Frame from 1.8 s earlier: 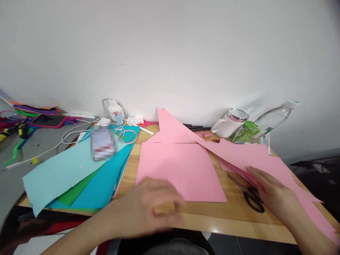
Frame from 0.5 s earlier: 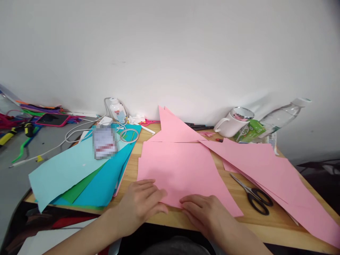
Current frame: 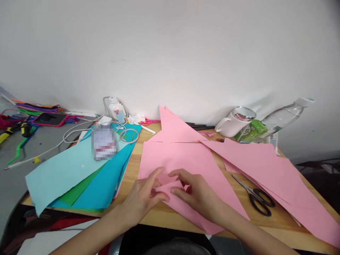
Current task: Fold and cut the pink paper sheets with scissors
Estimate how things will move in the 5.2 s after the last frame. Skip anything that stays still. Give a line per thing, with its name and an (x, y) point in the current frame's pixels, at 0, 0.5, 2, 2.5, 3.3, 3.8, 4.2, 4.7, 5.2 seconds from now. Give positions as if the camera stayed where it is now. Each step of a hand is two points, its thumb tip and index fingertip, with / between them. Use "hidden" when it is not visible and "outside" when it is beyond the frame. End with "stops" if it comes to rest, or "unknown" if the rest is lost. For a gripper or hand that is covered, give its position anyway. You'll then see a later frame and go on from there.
pink paper sheet: (195, 193) (195, 181) (184, 167) (180, 175) stops
left hand: (166, 194)/(164, 168) (153, 182)/(166, 173) (146, 175)/(163, 161) (146, 180)/(159, 165) (143, 181)/(155, 169) stops
right hand: (176, 189)/(169, 178) (189, 162)/(189, 161) (192, 161)/(191, 164) (189, 164)/(190, 168) stops

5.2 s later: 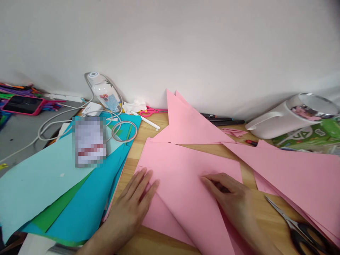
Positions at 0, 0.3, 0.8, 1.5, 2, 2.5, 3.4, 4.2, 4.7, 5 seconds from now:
left hand: (139, 197)/(158, 183) (140, 197)/(158, 184) (140, 197)/(158, 183) (142, 198)/(158, 183) (144, 198)/(158, 182) (146, 196)/(160, 182) (151, 197)/(161, 180) (149, 197)/(161, 181) (152, 195)/(159, 179) (148, 199)/(151, 177)
right hand: (205, 179)/(205, 183) (206, 179)/(205, 183) (207, 179)/(205, 183) (207, 180)/(207, 186) (207, 180)/(207, 185) (208, 180)/(205, 181) (210, 185)/(206, 183) stops

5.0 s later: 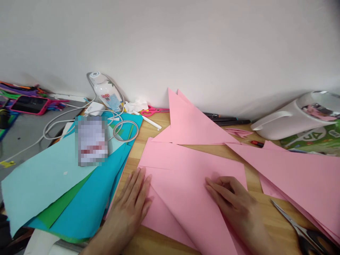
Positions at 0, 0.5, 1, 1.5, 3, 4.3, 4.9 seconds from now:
pink paper sheet: (198, 208) (198, 208) (198, 208) (198, 208) (199, 211) (216, 229) (221, 235)
left hand: (149, 199)/(152, 178) (149, 198)/(153, 176) (151, 198)/(157, 177) (153, 199)/(157, 177) (155, 203)/(156, 179) (190, 191)/(204, 187) outside/(217, 223)

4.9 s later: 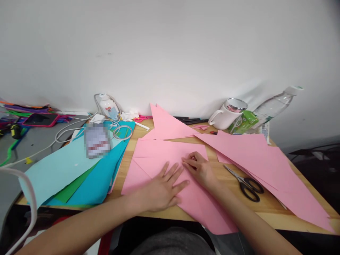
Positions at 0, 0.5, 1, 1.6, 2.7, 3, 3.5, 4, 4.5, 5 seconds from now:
pink paper sheet: (191, 188) (186, 188) (188, 189) (189, 188) (189, 185) (189, 184) (190, 183) (180, 165) hidden hidden
folded pink paper sheet: (264, 166) (264, 166) (264, 166) (264, 166) (263, 162) (262, 159) (265, 139) (188, 183) (188, 173) (189, 144)
folded pink paper sheet: hidden hidden hidden hidden hidden hidden hidden hidden outside (266, 241)
left hand: (181, 201)/(188, 181) (187, 230)/(204, 221) (171, 217)/(171, 178) (155, 181)/(139, 153) (173, 211)/(182, 196) (169, 203)/(177, 194) (169, 202)/(178, 194) (162, 195)/(168, 198) (164, 185)/(171, 184) (167, 174)/(167, 154)
right hand: (186, 162)/(182, 163) (185, 162)/(182, 162) (185, 163)/(183, 165) (185, 163)/(183, 165) (228, 160)/(229, 152) (249, 152)/(245, 145) (284, 154)/(259, 137) (170, 202)/(154, 182) (184, 201)/(162, 177) (181, 170)/(162, 148)

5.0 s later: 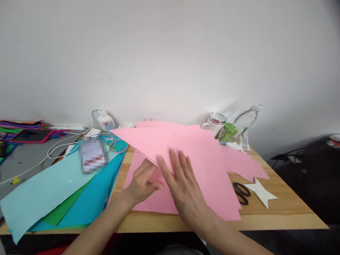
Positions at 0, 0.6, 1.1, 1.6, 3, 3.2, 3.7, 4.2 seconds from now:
folded pink paper sheet: (183, 154) (166, 155) (168, 158) (166, 157) (173, 126) (172, 125) (171, 135) (173, 135)
folded pink paper sheet: (234, 212) (181, 179) (187, 179) stops
black-handled scissors: (237, 190) (237, 190) (237, 190) (237, 190) (230, 183) (228, 182) (209, 146) (203, 147)
left hand: (165, 181)/(164, 164) (145, 159)/(142, 160) (164, 165)/(164, 176) (160, 168)/(161, 181) (165, 140)/(158, 132) (165, 139)/(158, 131) (165, 144)/(165, 137) (157, 138)/(157, 133)
right hand: (177, 177)/(160, 157) (190, 167)/(188, 159) (178, 184)/(174, 176) (178, 181)/(172, 175) (236, 189)/(235, 182) (237, 187)/(233, 179) (201, 146)/(199, 144) (192, 148)/(194, 148)

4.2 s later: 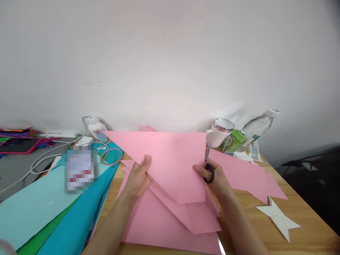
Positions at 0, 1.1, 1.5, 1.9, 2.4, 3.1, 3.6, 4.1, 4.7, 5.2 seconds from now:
folded pink paper sheet: (169, 157) (172, 156) (170, 155) (136, 131) (131, 131) (122, 137) (126, 130) (132, 120) (139, 108) (127, 102)
black-handled scissors: (208, 164) (186, 120) (181, 109) (184, 186) (186, 172) (190, 176) (195, 182) (190, 201) (175, 184) (168, 176)
left hand: (152, 155)/(152, 146) (171, 175)/(178, 175) (172, 178)/(176, 189) (151, 152)/(151, 162) (164, 154)/(164, 170) (159, 161)/(161, 173) unknown
right hand: (195, 166)/(196, 163) (176, 134)/(180, 125) (177, 120)/(176, 112) (171, 193)/(175, 183) (169, 165)/(180, 164) (175, 167)/(183, 161) (178, 172)/(188, 167) (174, 203)/(173, 185) (158, 189)/(157, 177) (151, 181)/(151, 171)

